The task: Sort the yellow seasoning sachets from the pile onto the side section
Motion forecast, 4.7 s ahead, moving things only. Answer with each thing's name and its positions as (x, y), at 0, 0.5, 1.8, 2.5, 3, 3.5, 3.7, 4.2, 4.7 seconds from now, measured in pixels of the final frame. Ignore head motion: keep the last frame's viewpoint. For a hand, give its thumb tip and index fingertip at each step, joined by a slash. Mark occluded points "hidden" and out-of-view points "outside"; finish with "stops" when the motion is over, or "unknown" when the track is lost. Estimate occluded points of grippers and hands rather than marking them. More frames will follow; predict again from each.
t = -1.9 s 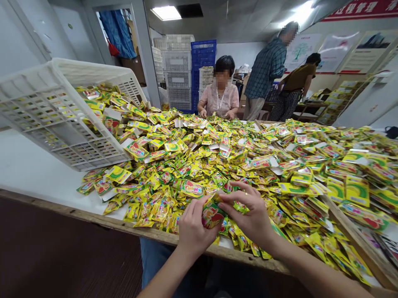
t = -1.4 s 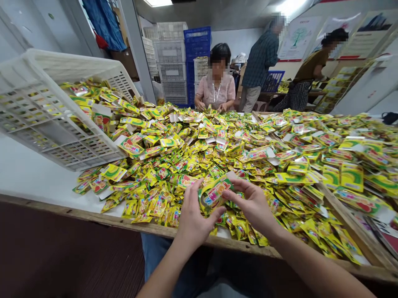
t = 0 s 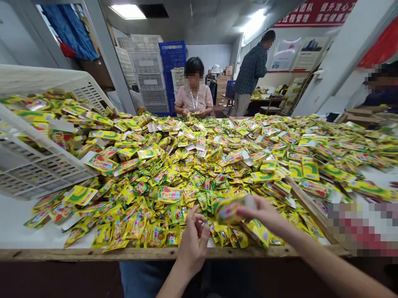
small bunch of yellow sachets: hidden hidden (199, 187) (200, 197) (230, 206) (235, 200) (227, 190) (211, 196) hidden
yellow-green printed carton: hidden hidden hidden hidden hidden (178, 177) (204, 203) (208, 211) (206, 205)
yellow-green printed carton: (101, 162) (101, 162) (101, 162) (101, 162) (92, 170) (91, 182) stops
left hand: (204, 224)/(198, 208) (201, 224)/(198, 211) (193, 184)/(190, 189) (144, 159)/(140, 155) (135, 166)/(126, 162) (178, 187)/(172, 167) (206, 210)/(201, 187) (208, 212)/(205, 191) (210, 211)/(201, 191)
right hand: (236, 205)/(238, 204) (220, 175)/(219, 171) (205, 181)/(204, 183) (200, 194)/(202, 191) (229, 205)/(230, 201) (235, 199)/(235, 191) (228, 194)/(228, 186) (212, 202)/(215, 192) (207, 204)/(211, 202)

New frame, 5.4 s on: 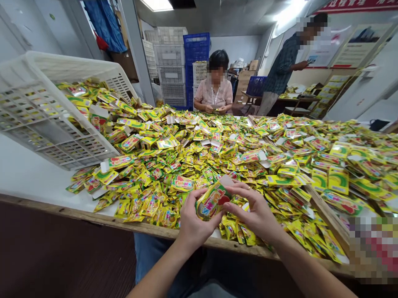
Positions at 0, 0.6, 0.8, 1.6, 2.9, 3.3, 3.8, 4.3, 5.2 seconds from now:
yellow-green printed carton: (213, 199) (216, 195) (215, 200) (359, 154) hidden hidden hidden hidden hidden
yellow-green printed carton: (119, 162) (119, 162) (119, 162) (119, 162) (119, 162) (119, 162) (119, 162) (119, 162) (110, 159)
small bunch of yellow sachets: hidden hidden hidden hidden hidden hidden (227, 174) (207, 186) (235, 200)
left hand: (221, 210)/(207, 192) (216, 203)/(206, 188) (214, 204)/(208, 194) (245, 237)/(245, 222) (170, 234)/(174, 227) (182, 218)/(185, 214) (206, 163)/(203, 157) (198, 196)/(209, 189) (114, 162)/(112, 157)
right hand: (224, 203)/(221, 190) (222, 196)/(218, 193) (221, 205)/(213, 209) (334, 151)/(372, 141) (219, 163)/(215, 163) (209, 187)/(202, 180) (221, 168)/(228, 172) (208, 178)/(210, 183) (235, 198)/(238, 203)

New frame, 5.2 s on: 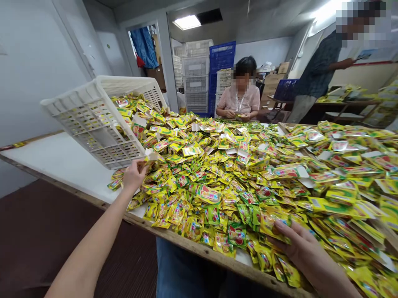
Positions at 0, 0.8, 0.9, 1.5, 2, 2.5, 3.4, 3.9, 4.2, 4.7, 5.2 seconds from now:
yellow-green printed carton: (144, 162) (247, 229) (249, 229) (248, 231) (253, 237) hidden hidden hidden hidden hidden hidden
small bunch of yellow sachets: (274, 225) (271, 218) (264, 213) hidden hidden hidden hidden hidden hidden hidden hidden
small bunch of yellow sachets: hidden hidden hidden hidden hidden hidden (278, 195) (235, 204) (251, 211) (245, 206) (255, 204)
yellow-green printed carton: hidden hidden hidden hidden hidden hidden hidden hidden hidden (192, 182) (234, 221)
left hand: (147, 165)/(146, 160) (253, 233)/(243, 212) (255, 231)/(245, 211) (255, 238)/(241, 213) (266, 252)/(252, 224) (241, 234)/(240, 225) (235, 176)/(233, 177) (239, 206)/(233, 205) (176, 178)/(172, 173) (185, 185)/(183, 184) (241, 228)/(229, 208)
right hand: (275, 222)/(277, 228) (264, 224)/(259, 218) (258, 223)/(258, 212) (250, 234)/(248, 229) (267, 238)/(261, 225) unknown

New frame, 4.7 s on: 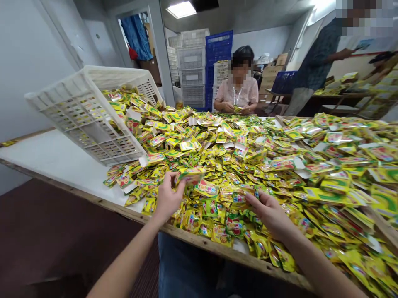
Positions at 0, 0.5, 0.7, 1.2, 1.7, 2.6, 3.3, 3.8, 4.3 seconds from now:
small bunch of yellow sachets: (243, 199) (252, 196) (247, 196) (243, 196) hidden hidden hidden hidden hidden
yellow-green printed carton: (190, 176) (232, 213) (230, 209) (235, 211) (241, 200) hidden hidden hidden hidden
small bunch of green and yellow sachets: hidden hidden hidden hidden hidden hidden hidden (281, 183) (255, 196)
left hand: (183, 180)/(180, 178) (238, 219)/(227, 201) (238, 213)/(225, 201) (239, 214)/(228, 202) (245, 209)/(231, 188) (236, 216)/(234, 209) (243, 204)/(246, 203) (252, 188)/(251, 180) (255, 193)/(248, 192)
right hand: (244, 196)/(240, 198) (251, 197)/(245, 193) (248, 197)/(248, 199) (241, 203)/(246, 200) (241, 205)/(237, 205) unknown

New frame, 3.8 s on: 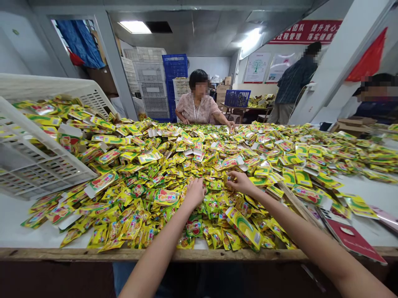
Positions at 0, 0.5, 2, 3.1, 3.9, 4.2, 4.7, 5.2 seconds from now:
yellow-green printed carton: (101, 183) (101, 183) (185, 200) (191, 218) (187, 221) (189, 219) (192, 210) (192, 206)
small bunch of green and yellow sachets: (228, 179) (204, 194) (196, 210) (201, 197) (197, 201) (196, 205) hidden hidden
left hand: (207, 188)/(206, 181) (202, 191)/(199, 191) (180, 206)/(173, 198) (194, 223)/(189, 208) (195, 230)/(190, 215) (195, 225)/(188, 209) (199, 222)/(191, 203) (189, 204)/(183, 203)
right hand: (225, 181)/(225, 178) (209, 190)/(212, 193) (196, 217)/(194, 206) (200, 203)/(201, 205) (196, 203)/(198, 202) (195, 201)/(196, 198) (191, 216)/(191, 218) (208, 211)/(212, 211)

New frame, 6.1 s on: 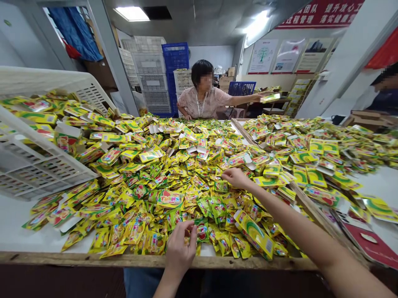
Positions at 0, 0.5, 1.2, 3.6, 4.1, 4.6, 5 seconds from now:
small bunch of green and yellow sachets: hidden (224, 169) (215, 185) hidden hidden hidden hidden
yellow-green printed carton: hidden hidden hidden (214, 222) (215, 214) (292, 162) hidden
left hand: (194, 227)/(195, 224) (204, 208)/(205, 205) (214, 190)/(212, 185) unknown
right hand: (224, 174)/(225, 174) (220, 167)/(222, 167) (218, 177)/(217, 179) (205, 236)/(221, 237) (219, 215)/(217, 210) (290, 167)/(293, 169) (238, 185)/(237, 182)

